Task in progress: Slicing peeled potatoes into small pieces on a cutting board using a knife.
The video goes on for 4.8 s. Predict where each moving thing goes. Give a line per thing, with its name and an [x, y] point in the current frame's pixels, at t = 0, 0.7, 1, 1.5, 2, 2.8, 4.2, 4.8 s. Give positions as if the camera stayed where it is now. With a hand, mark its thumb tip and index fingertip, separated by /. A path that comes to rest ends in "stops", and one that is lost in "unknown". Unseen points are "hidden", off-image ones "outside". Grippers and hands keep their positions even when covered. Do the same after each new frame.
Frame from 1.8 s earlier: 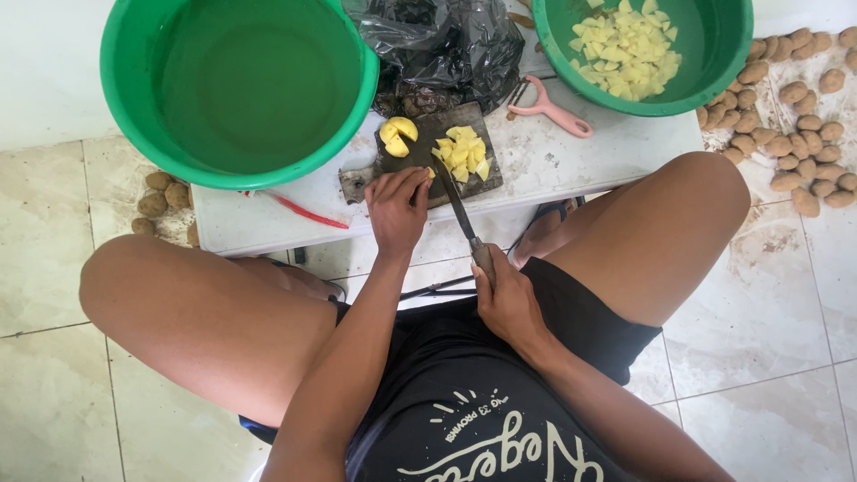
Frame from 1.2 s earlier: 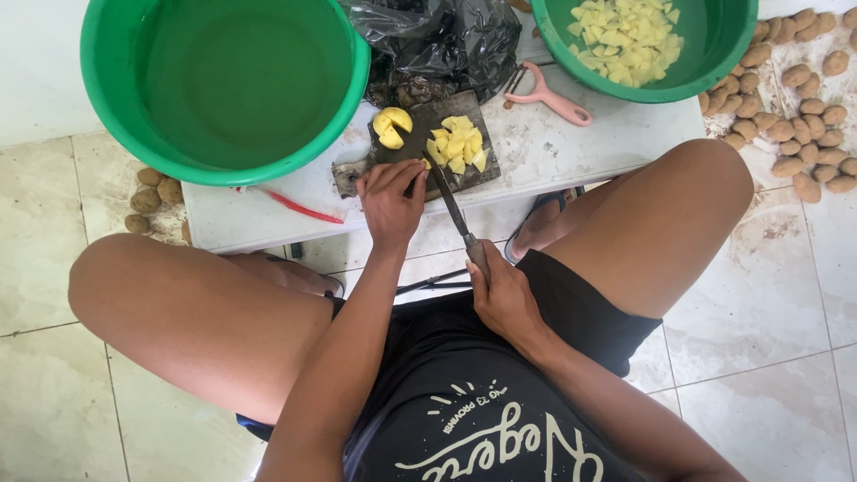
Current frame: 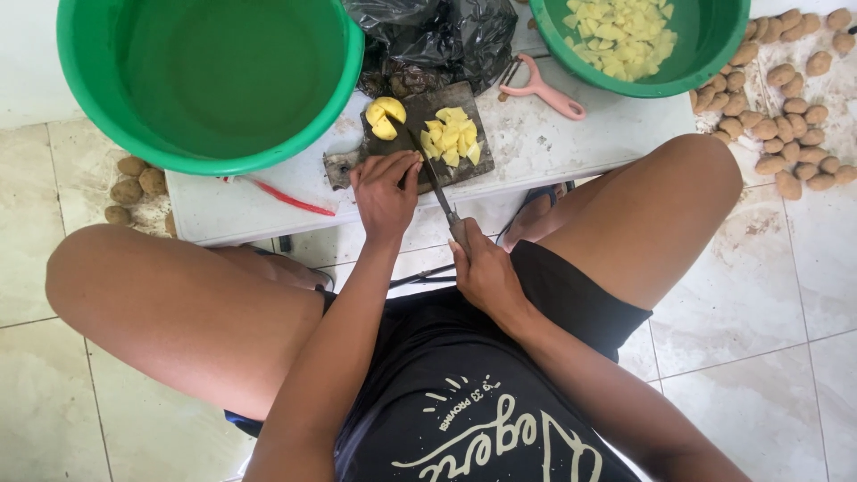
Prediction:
kitchen knife with gray handle: [443, 201] [451, 217] stops
right hand: [449, 246]/[463, 220] [457, 263]/[469, 237] [455, 261]/[468, 235] [461, 263]/[475, 239] [461, 261]/[472, 236] stops

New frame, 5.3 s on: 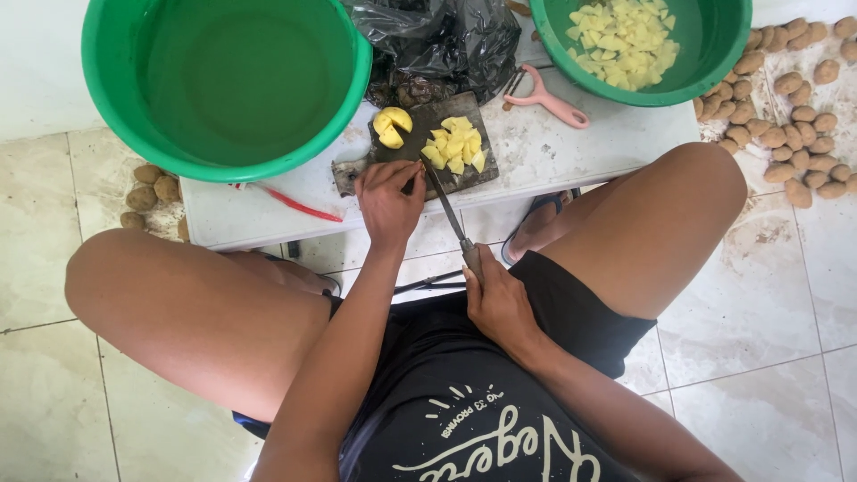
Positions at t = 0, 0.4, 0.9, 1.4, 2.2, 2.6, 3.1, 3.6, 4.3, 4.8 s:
right hand: [465, 269]/[474, 243] [455, 259]/[467, 233] [471, 276]/[482, 251] [465, 269]/[475, 245] [463, 272]/[474, 245] [463, 273]/[474, 246] [459, 265]/[472, 239] [484, 281]/[494, 255] [482, 276]/[493, 249] [464, 271]/[474, 244]

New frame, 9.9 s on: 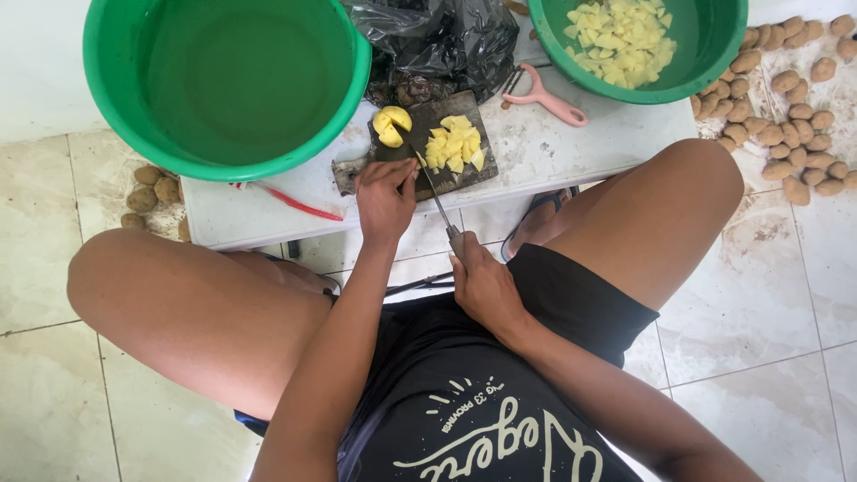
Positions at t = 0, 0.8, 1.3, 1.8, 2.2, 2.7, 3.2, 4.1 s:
kitchen knife with gray handle: [443, 213] [459, 230] [457, 230] [455, 230] [445, 215] [469, 243] [455, 230] [461, 239]
right hand: [454, 259]/[467, 234] [467, 273]/[478, 250] [465, 273]/[474, 248] [463, 274]/[473, 247] [456, 261]/[469, 235] [479, 285]/[490, 262] [465, 274]/[474, 249] [471, 278]/[482, 255]

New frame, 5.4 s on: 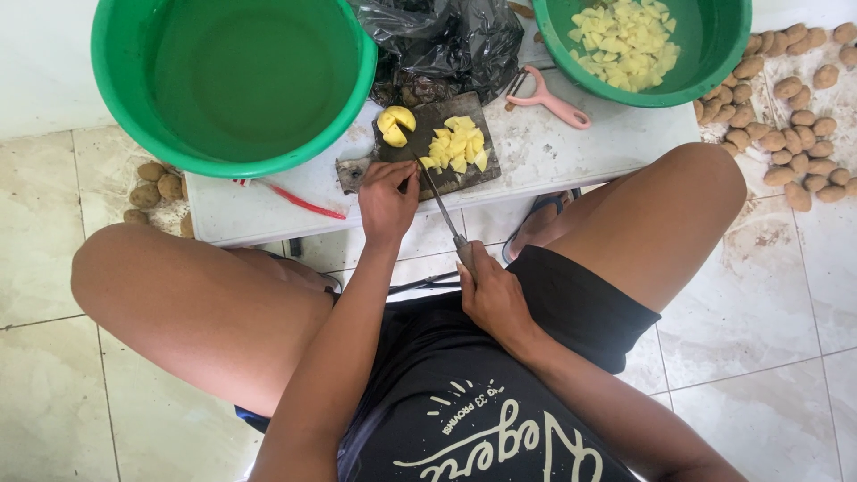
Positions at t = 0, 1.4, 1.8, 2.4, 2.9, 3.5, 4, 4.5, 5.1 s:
kitchen knife with gray handle: [450, 222] [456, 231] [450, 227] [474, 239] [455, 227] [454, 229] [460, 238] [457, 233] [453, 233]
right hand: [459, 267]/[471, 241] [465, 272]/[477, 248] [462, 268]/[474, 244] [489, 284]/[499, 259] [464, 272]/[476, 247] [464, 272]/[474, 245] [471, 281]/[482, 255] [470, 278]/[481, 253] [466, 277]/[476, 250]

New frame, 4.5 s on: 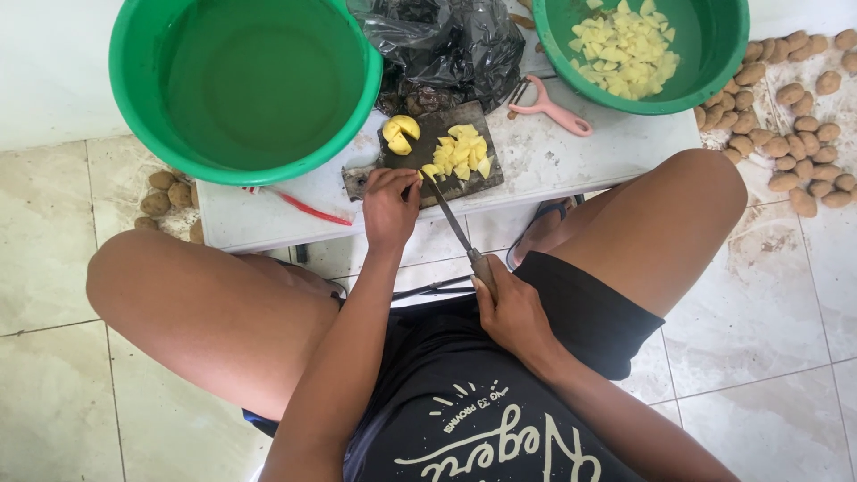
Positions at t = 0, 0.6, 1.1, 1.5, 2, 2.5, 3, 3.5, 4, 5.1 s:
kitchen knife with gray handle: [462, 237] [458, 237] [457, 236] [466, 244] [457, 237] [454, 234] [468, 248] [460, 226] [465, 209] [504, 197]
left hand: [419, 183]/[417, 176] [419, 182]/[418, 176] [417, 182]/[417, 176] [418, 183]/[418, 176] [416, 180]/[415, 174] [416, 183]/[416, 179] [413, 182]/[413, 175] [404, 180]/[412, 169] [406, 184]/[414, 174] [484, 192]/[488, 174]
right hand: [475, 282]/[486, 257] [471, 280]/[480, 254] [471, 280]/[481, 255] [479, 288]/[488, 263] [467, 280]/[478, 255] [465, 276]/[477, 253] [483, 292]/[490, 266] [472, 266]/[483, 242] [470, 250]/[483, 232] [536, 242]/[531, 212]

